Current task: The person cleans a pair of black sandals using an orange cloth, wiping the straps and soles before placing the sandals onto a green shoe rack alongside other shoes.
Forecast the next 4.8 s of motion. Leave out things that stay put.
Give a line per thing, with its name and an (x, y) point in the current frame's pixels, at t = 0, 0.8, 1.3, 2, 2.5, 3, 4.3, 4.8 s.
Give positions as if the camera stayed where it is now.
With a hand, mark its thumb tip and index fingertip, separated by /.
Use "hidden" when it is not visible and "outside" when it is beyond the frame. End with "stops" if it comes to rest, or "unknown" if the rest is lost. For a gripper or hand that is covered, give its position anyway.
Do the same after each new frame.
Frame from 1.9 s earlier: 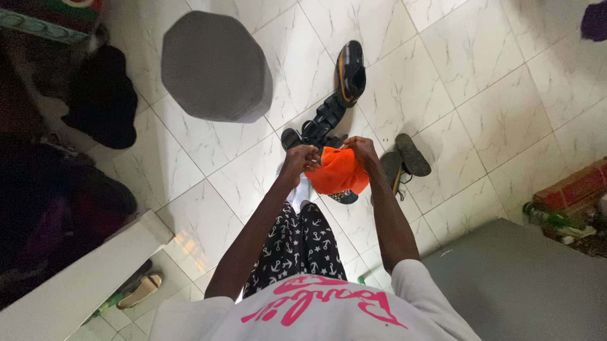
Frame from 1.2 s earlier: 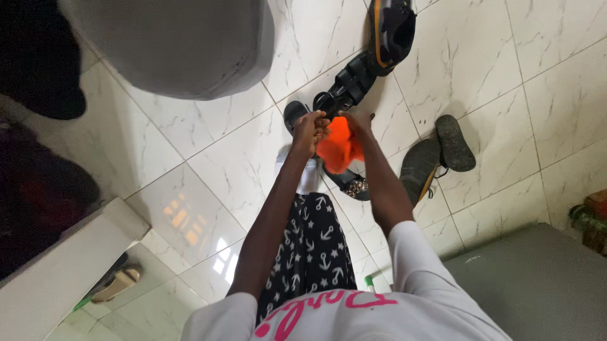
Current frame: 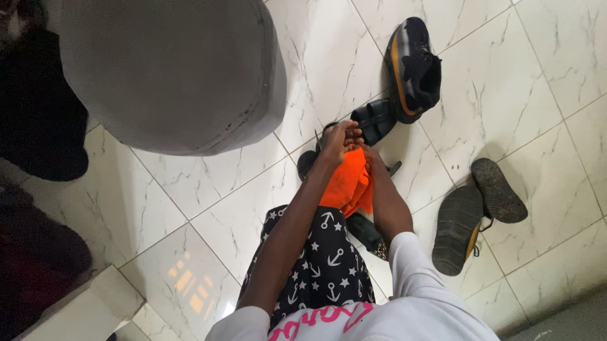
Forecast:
orange cloth: (348, 183) (326, 173) (335, 167) (433, 252) outside outside outside outside
black strappy buckle sandal: (363, 126) (327, 116) (336, 122) (427, 159) (502, 200) (572, 267) outside outside
left hand: (350, 123)/(356, 125) (320, 101)/(330, 105) (333, 89)/(329, 93) (464, 179)/(445, 168) (565, 240)/(556, 213) outside outside outside
right hand: (355, 131)/(345, 135) (331, 122)/(320, 123) (345, 134)/(339, 138) (451, 211)/(444, 201) outside/(603, 335) outside outside outside

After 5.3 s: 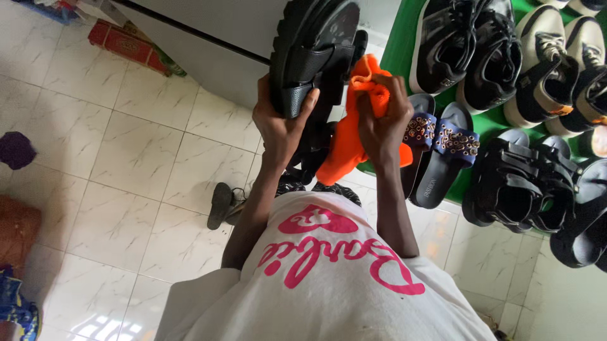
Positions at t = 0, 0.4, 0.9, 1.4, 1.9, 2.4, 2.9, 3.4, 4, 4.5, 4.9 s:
orange cloth: (360, 118) (360, 111) (396, 90) (363, 98) (415, 103) (454, 86) (420, 114) (470, 104) (432, 109) (415, 131) (406, 140)
black strappy buckle sandal: (313, 76) (322, 79) (335, 81) (331, 90) (371, 72) (380, 64) (384, 49) (395, 28) (410, 29) (418, 36) (434, 44)
left hand: (314, 91)/(286, 73) (327, 96)/(297, 74) (337, 105)/(306, 78) (338, 98)/(320, 69) (366, 86)/(347, 64) (367, 62)/(361, 63) (362, 20)/(372, 29) outside outside outside (402, 13)/(415, 40)
right hand: (365, 90)/(373, 78) (359, 87)/(373, 79) (419, 18)/outside (358, 82)/(369, 57) (452, 50)/(473, 31) (487, 49)/(503, 24) (429, 96)/(433, 77) (493, 90)/(505, 72) (427, 108)/(440, 88) (426, 120)/(467, 87) (434, 131)/(466, 107)

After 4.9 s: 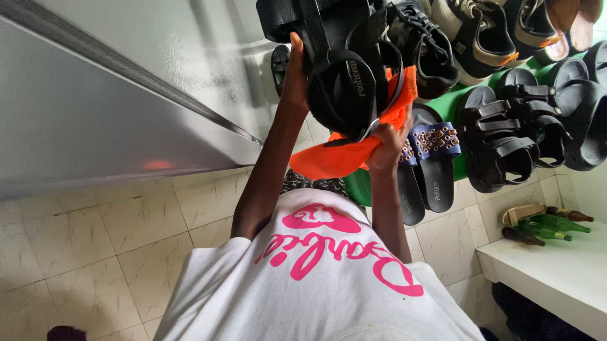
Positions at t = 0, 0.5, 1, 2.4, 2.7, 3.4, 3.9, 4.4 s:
orange cloth: (360, 144) (331, 151) (386, 101) (334, 93) (326, 116) (249, 184) (190, 219) (204, 228)
black strappy buckle sandal: (337, 52) (331, 41) (335, 42) hidden (371, 54) (239, 94) (209, 131) (180, 167)
left hand: (293, 40)/(318, 57) (324, 38)/(328, 40) (352, 74)/(310, 11) (310, 87)/(301, 56) (318, 102)/(317, 75) (242, 156)/(239, 134) (195, 197)/(179, 177) (173, 221)/(170, 205)
right hand: (379, 126)/(399, 89) (373, 107)/(367, 93) (384, 100)/(423, 68) (305, 93)/(312, 41) (293, 91)/(280, 54) (238, 208)/(219, 183) (192, 230)/(149, 208) (162, 249)/(138, 239)

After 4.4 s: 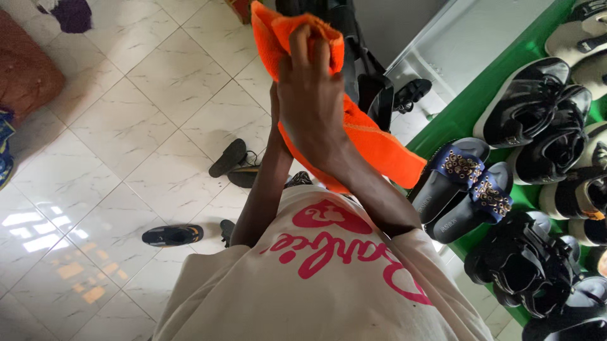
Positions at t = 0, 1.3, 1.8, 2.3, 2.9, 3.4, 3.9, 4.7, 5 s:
orange cloth: (332, 104) (306, 106) (347, 113) (353, 135) (318, 116) (342, 71) (354, 73) (337, 83) (355, 60)
black strappy buckle sandal: (349, 52) (307, 45) (317, 65) (308, 59) (300, 57) (289, 60) (304, 58) (302, 52) (306, 73)
left hand: (295, 76)/(305, 64) (261, 56)/(285, 55) (307, 68)/(285, 34) (294, 51)/(264, 17) (285, 57)/(252, 26) (305, 69)/(263, 35) (328, 86)/(281, 35) (324, 103)/(265, 22) (328, 119)/(283, 37)
right hand: (291, 80)/(297, 52) (327, 124)/(317, 81) (344, 85)/(360, 57) (354, 152)/(340, 123) (319, 144)/(313, 116) (340, 97)/(342, 73) outside (319, 95)/(325, 55) (359, 36)/(368, 2)

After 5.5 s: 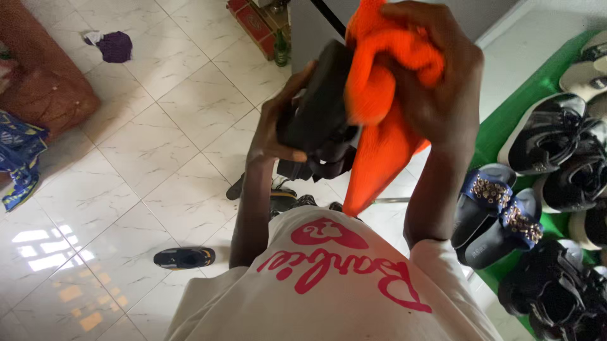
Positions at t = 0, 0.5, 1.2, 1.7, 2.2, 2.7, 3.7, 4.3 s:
orange cloth: (387, 95) (384, 124) (357, 86) (350, 134) (336, 167) (347, 138) (377, 100) (375, 150)
black strappy buckle sandal: (320, 112) (296, 116) (301, 101) (302, 81) (313, 83) (322, 63) (323, 84) (355, 89)
left hand: (302, 157)/(304, 70) (261, 122)/(258, 85) (275, 94)/(278, 67) (266, 64)/(267, 42) (268, 83)/(287, 85) (264, 55)/(285, 33) (325, 86)/(310, 54) (342, 118)/(329, 68)
right hand: (373, 60)/(381, 34) (362, 75)/(352, 48) (356, 69)/(350, 38) (350, 115)/(357, 75) (368, 113)/(379, 92) (355, 127)/(366, 104) (368, 106)/(390, 78) (399, 94)/(399, 64)

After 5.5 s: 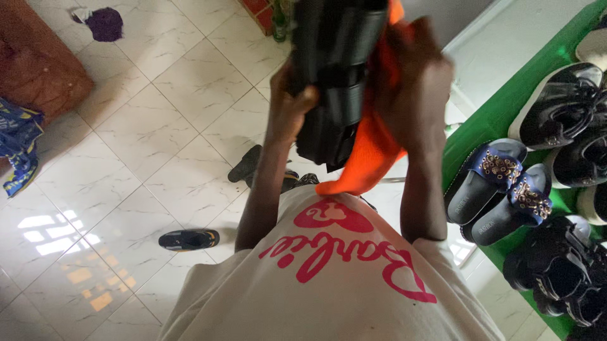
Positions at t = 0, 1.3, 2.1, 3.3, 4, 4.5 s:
orange cloth: (377, 123) (386, 151) (362, 125) (532, 151) (421, 178) (390, 134)
black strappy buckle sandal: (337, 71) (317, 72) (339, 61) (342, 88) (371, 79) (390, 70)
left hand: (308, 84)/(297, 54) (258, 59)/(274, 32) (325, 63)/(313, 31) (287, 63)/(310, 64) (356, 93)/(341, 46) (369, 102)/(364, 55)
right hand: (370, 71)/(377, 33) (355, 134)/(352, 119) (368, 124)/(378, 93) (491, 140)/(515, 119) (410, 183)/(417, 150) (378, 158)/(385, 127)

